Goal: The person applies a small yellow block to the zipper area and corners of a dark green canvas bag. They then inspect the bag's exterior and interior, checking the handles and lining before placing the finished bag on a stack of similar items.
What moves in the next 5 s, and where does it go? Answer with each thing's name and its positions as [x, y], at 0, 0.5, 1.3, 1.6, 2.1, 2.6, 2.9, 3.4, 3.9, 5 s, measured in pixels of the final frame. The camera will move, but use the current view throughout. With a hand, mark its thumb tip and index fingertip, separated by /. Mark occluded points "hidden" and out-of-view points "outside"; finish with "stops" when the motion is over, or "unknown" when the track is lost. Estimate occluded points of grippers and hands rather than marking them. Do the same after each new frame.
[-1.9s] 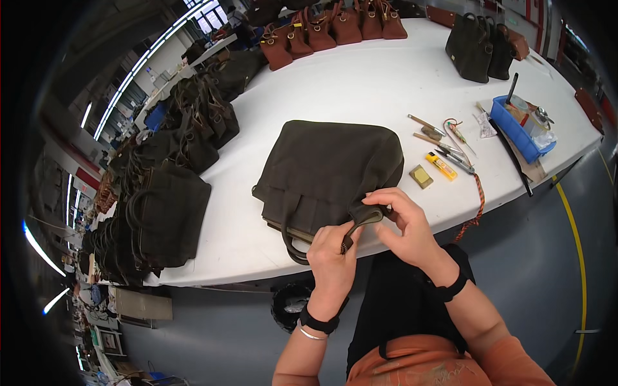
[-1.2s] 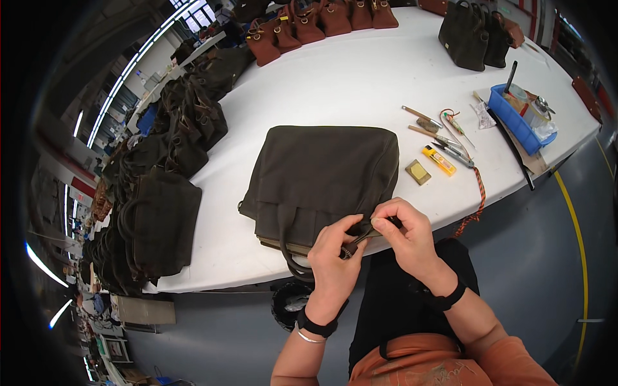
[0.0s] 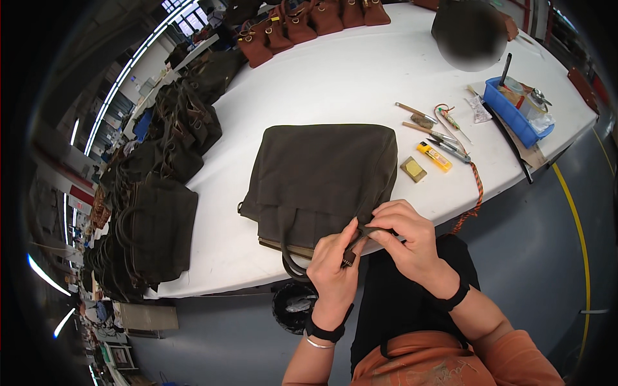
dark green canvas bag: [321, 186] [314, 188] [310, 182] stops
gray-brown rubbing lump: [422, 121] [422, 121] [422, 121] [417, 118] [412, 112] [365, 205] [351, 200] [369, 201] [358, 171] [350, 190]
left hand: [363, 239]/[353, 220] [358, 234]/[347, 229] [355, 214]/[347, 218] [358, 211]/[350, 213] [357, 212]/[348, 212] [358, 214]/[352, 211] [360, 213]/[353, 209] [360, 213]/[353, 210] [361, 216]/[353, 208] [363, 220]/[356, 212]
right hand: [373, 233]/[372, 224] [367, 223]/[365, 208] [389, 184]/[384, 163] [424, 125]/[424, 123] [420, 124]/[417, 112] [378, 217]/[376, 202] [365, 214]/[362, 198] [380, 214]/[378, 189] [368, 183]/[366, 166] [362, 206]/[357, 188]

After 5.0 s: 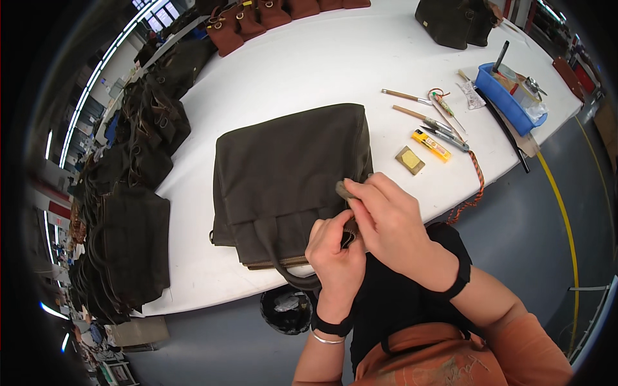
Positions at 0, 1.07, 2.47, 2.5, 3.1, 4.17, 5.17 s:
gray-brown rubbing lump: [345, 190] [376, 205] [355, 203] [353, 200] [371, 208] [470, 99] [471, 101]
green-capped needle tool with orange cord: [444, 106] [444, 106] [444, 106] [444, 106] [444, 106] [444, 106] [539, 112]
left hand: [358, 221]/[350, 213] [361, 225]/[355, 217] [358, 229]/[353, 219] [357, 230]/[353, 219] [360, 227]/[352, 220] [361, 226]/[353, 223] [365, 227]/[358, 224]
right hand: [358, 207]/[351, 187] [389, 220]/[385, 199] [367, 218]/[362, 200] [363, 215]/[358, 197] [384, 219]/[379, 201] [468, 113]/[471, 102] [530, 109]/[522, 102]

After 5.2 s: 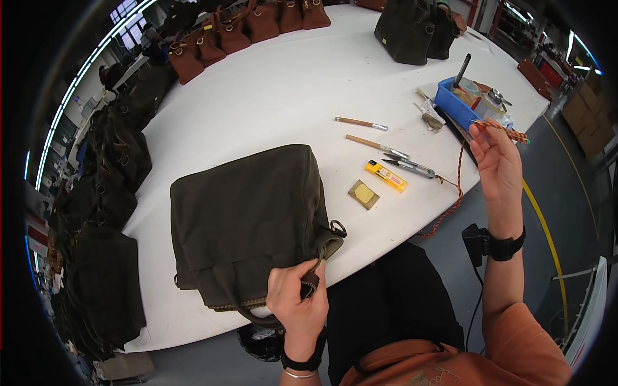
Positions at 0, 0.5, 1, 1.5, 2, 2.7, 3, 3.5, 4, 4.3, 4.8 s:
green-capped needle tool with orange cord: [502, 132] [387, 226] [354, 225] [347, 227] [339, 256] [366, 233] [360, 232] [351, 246] [349, 245] [373, 228] [366, 231]
right hand: [492, 126]/[485, 119] [370, 243]/[362, 231] [339, 250]/[332, 243] [336, 252]/[331, 243] [334, 263]/[330, 255] [345, 253]/[340, 245] [341, 254]/[337, 246] [342, 255]/[338, 250] [338, 254]/[337, 246] [346, 247]/[346, 239] [343, 251]/[343, 243]

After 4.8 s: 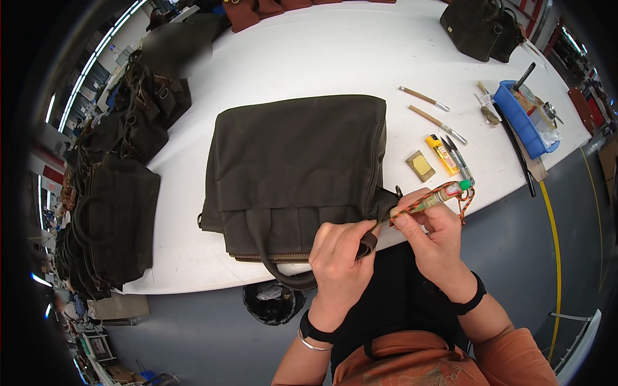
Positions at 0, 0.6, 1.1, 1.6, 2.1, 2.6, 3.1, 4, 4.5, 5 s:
green-capped needle tool with orange cord: [436, 197] [436, 197] [438, 198] [438, 199] [432, 208] [421, 219] [447, 203] [433, 215] [428, 214] [465, 203]
right hand: [395, 217]/[395, 210] [396, 218]/[395, 210] [395, 219]/[395, 210] [395, 219]/[395, 211] [391, 221]/[393, 216] [388, 228]/[392, 219] [402, 221]/[398, 213] [390, 223]/[394, 217] [388, 227]/[393, 218] [417, 219]/[416, 210]

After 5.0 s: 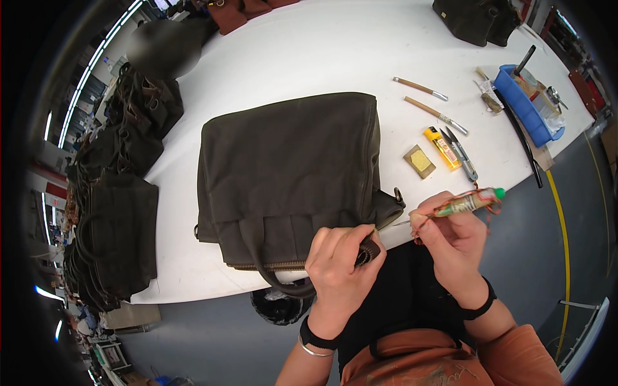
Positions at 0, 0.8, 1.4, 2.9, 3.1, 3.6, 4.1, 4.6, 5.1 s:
dark green canvas bag: [288, 179] [288, 178] [288, 177] [289, 177] [289, 178] [289, 183] [289, 194] stops
green-capped needle tool with orange cord: [467, 203] [440, 208] [440, 207] [436, 213] [441, 218] [502, 123] [493, 120] stops
small yellow block: [419, 161] [419, 161] [419, 161] [419, 161] [419, 161] [419, 161] [418, 154] [378, 215] [362, 223]
right hand: [416, 222]/[414, 211] [397, 226]/[393, 220] [397, 225]/[392, 219] [391, 226]/[390, 219] [396, 227]/[394, 220] [491, 141]/[497, 141] [421, 165]/[428, 152] [402, 209]/[396, 198] [399, 215]/[392, 206]

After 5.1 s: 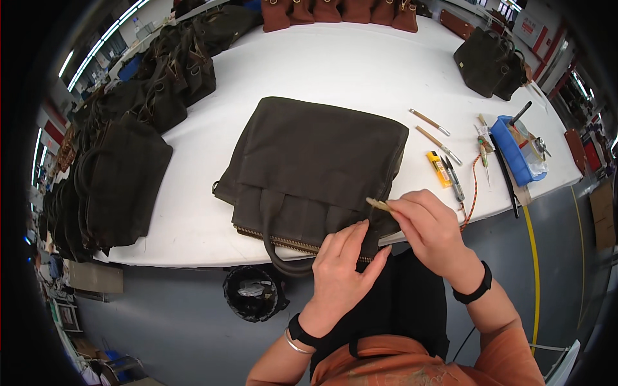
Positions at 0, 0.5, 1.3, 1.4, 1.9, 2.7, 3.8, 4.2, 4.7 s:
dark green canvas bag: [314, 176] [313, 178] [313, 178] [315, 178] [321, 169] [329, 173] stops
small yellow block: [380, 205] [371, 214] [429, 192] [430, 193] [433, 187] stops
left hand: [384, 249]/[367, 222] [384, 251]/[369, 223] [349, 255]/[355, 236] [349, 252]/[355, 235] [351, 245]/[358, 228] [357, 249]/[360, 236] [360, 241]/[358, 236] [359, 244]/[355, 236] [365, 258]/[371, 243]
right hand: [405, 207]/[403, 197] [396, 214]/[390, 204] [437, 191]/[435, 188] [440, 189]/[438, 187] [381, 243]/[382, 239] [398, 249]/[391, 235] [389, 215]/[382, 217] [398, 236]/[390, 233] [394, 248]/[390, 236]

